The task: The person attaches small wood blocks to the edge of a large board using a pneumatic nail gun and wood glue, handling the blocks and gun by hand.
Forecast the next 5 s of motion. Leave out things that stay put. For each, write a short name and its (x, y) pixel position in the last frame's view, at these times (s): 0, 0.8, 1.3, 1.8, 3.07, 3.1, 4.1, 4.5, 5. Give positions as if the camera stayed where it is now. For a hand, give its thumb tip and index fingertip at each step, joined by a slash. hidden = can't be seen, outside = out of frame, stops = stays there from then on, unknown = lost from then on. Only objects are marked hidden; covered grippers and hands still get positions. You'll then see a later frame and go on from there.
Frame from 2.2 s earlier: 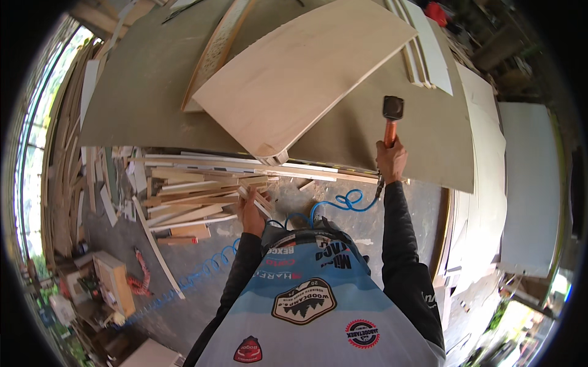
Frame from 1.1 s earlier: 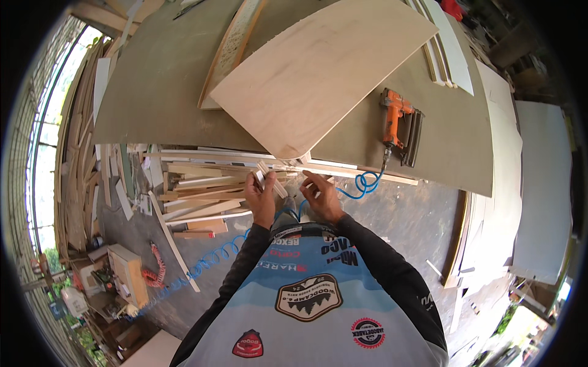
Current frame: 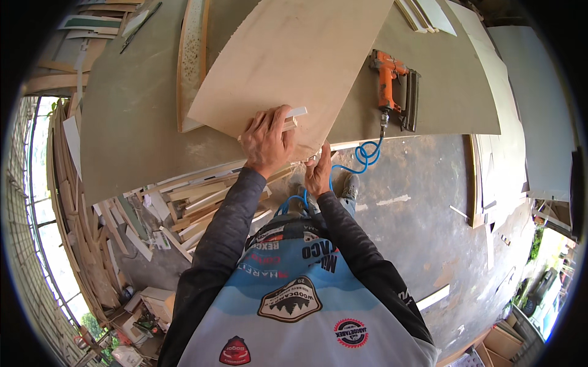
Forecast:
bunch of short wood strips: (291, 117) (293, 115) (293, 115) (293, 115) (304, 120) (304, 119) (303, 119) (304, 119) (283, 91)
short wood strip: (313, 157) (314, 160) (309, 163) (309, 168) (307, 158) (307, 157) (314, 178) (361, 193) (412, 142)
left hand: (288, 124)/(289, 106) (290, 121)/(289, 104) (291, 121)/(290, 105) (292, 121)/(290, 105) (300, 124)/(299, 108) (301, 124)/(299, 107) (302, 121)/(301, 107) (302, 122)/(301, 105) (299, 99)/(295, 73)
right hand: (309, 158)/(319, 136) (313, 164)/(318, 154) (307, 158)/(312, 153) (307, 160)/(313, 159) (308, 158)/(310, 157) (308, 158)/(311, 157) (320, 186)/(324, 179) (350, 199)/(357, 199) (398, 147)/(402, 151)

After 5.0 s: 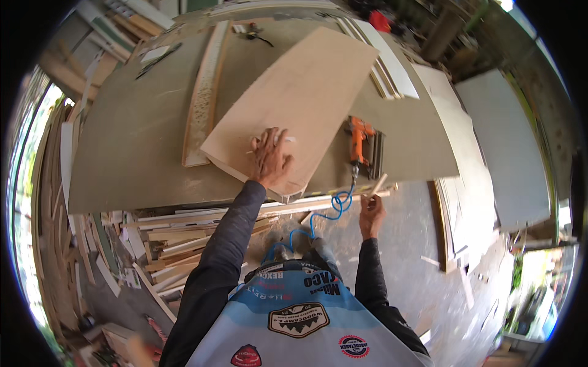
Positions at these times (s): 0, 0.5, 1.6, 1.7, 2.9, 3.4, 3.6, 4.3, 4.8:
bunch of short wood strips: (278, 142) (266, 148) (266, 148) (266, 148) hidden hidden hidden hidden hidden
short wood strip: (377, 187) (393, 156) (394, 166) (394, 166) hidden hidden hidden hidden hidden
left hand: (288, 152)/(287, 131) (236, 224)/(219, 220) outside/(313, 366) outside outside outside outside outside outside
right hand: (365, 196)/(370, 200) (388, 171)/(394, 169) (285, 305)/(287, 301) (283, 311)/(286, 307) (193, 356)/(194, 352) (169, 363)/(169, 360) outside outside outside

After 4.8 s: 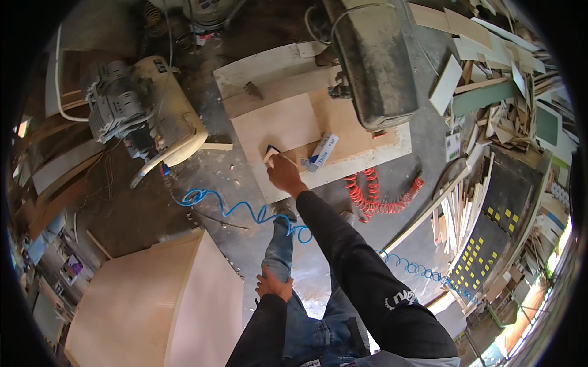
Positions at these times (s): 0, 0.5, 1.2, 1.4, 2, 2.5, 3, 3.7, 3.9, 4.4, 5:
left hand: (290, 281)/(261, 266) (292, 270)/(264, 251) (340, 271)/(322, 255) (346, 275)/(326, 259) (320, 276)/(313, 264) (312, 294)/(295, 289) (333, 299)/(312, 296) (373, 311)/(364, 300) (371, 313)/(366, 301) (355, 316)/(353, 301) (323, 315)/(320, 302)
right hand: (269, 169)/(271, 163) (328, 268)/(333, 264) (365, 256)/(365, 249) (368, 255)/(369, 248) (361, 257)/(361, 248) (329, 293)/(330, 285) (328, 298)/(328, 291) (331, 329)/(325, 318) (323, 330)/(321, 322) (340, 322)/(338, 318) (367, 298)/(366, 297)

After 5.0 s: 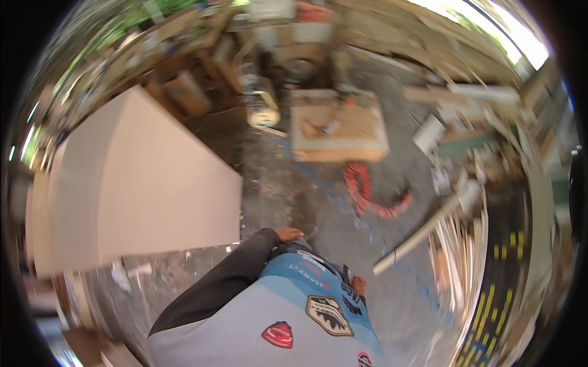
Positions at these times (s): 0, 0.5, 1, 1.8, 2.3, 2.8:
left hand: (302, 237)/(304, 235) (296, 279)/(296, 275) (296, 328)/(297, 325) outside/(270, 366) outside/(244, 366) outside
right hand: (352, 276)/(351, 280) (353, 260)/(356, 260) (338, 279)/(340, 276) (240, 334)/(244, 328) (227, 314)/(226, 310) (161, 338)/(166, 337)

